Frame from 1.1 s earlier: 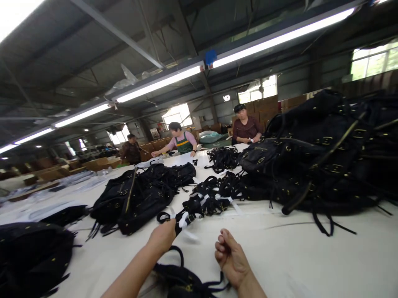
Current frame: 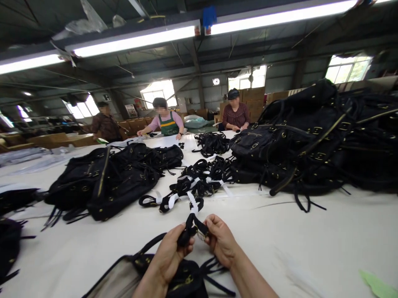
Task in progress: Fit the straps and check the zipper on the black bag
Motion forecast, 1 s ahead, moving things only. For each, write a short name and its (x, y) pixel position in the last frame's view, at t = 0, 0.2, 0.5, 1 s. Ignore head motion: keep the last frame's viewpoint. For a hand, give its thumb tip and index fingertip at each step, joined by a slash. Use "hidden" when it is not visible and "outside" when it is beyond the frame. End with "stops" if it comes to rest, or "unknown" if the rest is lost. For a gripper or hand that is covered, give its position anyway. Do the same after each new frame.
folded black strap with white wrap: (192, 227) (202, 225) (200, 229) (189, 247)
left hand: (187, 225)/(189, 227) (187, 223)/(185, 214) (207, 238)/(206, 227) (185, 222)/(190, 224)
right hand: (208, 220)/(209, 225) (212, 213)/(213, 221) (201, 218)/(203, 223) (201, 223)/(200, 229)

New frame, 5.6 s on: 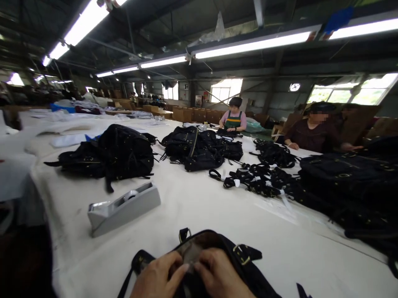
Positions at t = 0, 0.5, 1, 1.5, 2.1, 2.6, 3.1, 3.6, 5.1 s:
black bag with gold zipper: (202, 267) (208, 268) (216, 277) (217, 282) (216, 282) (209, 285) (204, 276) (213, 267) (206, 270)
left hand: (183, 264)/(184, 270) (179, 281)/(186, 273) (186, 277)/(190, 278) (180, 277)/(180, 288) (183, 287)/outside (170, 292)/(179, 285) (180, 269)/(174, 284) (205, 252)/(199, 259) (203, 266)/(198, 269)
right hand: (198, 265)/(195, 273) outside outside (203, 284)/(209, 292) (191, 284)/(199, 296) (186, 285)/outside (205, 267)/(199, 278) (212, 266)/(206, 259) unknown

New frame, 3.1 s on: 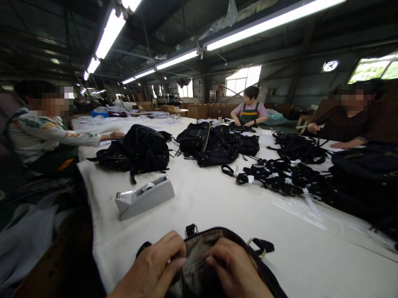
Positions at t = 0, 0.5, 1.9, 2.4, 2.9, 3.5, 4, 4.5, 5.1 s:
black bag with gold zipper: (208, 267) (217, 259) (210, 261) (207, 261) (208, 262) (228, 277) (218, 275) (219, 257) (232, 218)
left hand: (185, 256)/(180, 269) (209, 244)/(205, 250) (207, 257)/(203, 259) (208, 256)/(202, 258) (205, 259)/(196, 261) (205, 262)/(190, 267) (178, 270)/(180, 265) (174, 250)/(161, 242) unknown
right hand: (210, 258)/(205, 267) (216, 258)/(210, 250) unknown

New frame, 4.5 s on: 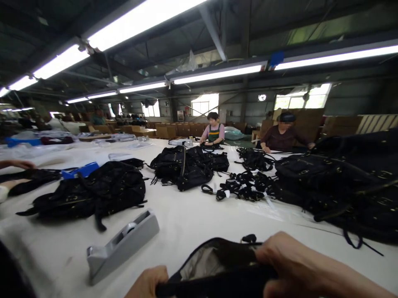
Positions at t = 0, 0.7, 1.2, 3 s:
black bag with gold zipper: (218, 269) (220, 233) (218, 234) (225, 241)
right hand: (266, 287)/(268, 272) (261, 286)/(268, 283) (286, 295)/(286, 287) (295, 277)/outside

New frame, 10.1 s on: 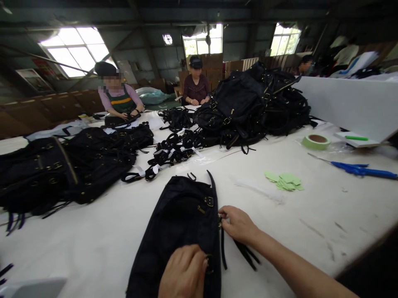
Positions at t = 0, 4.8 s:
black bag with gold zipper: (179, 236) outside

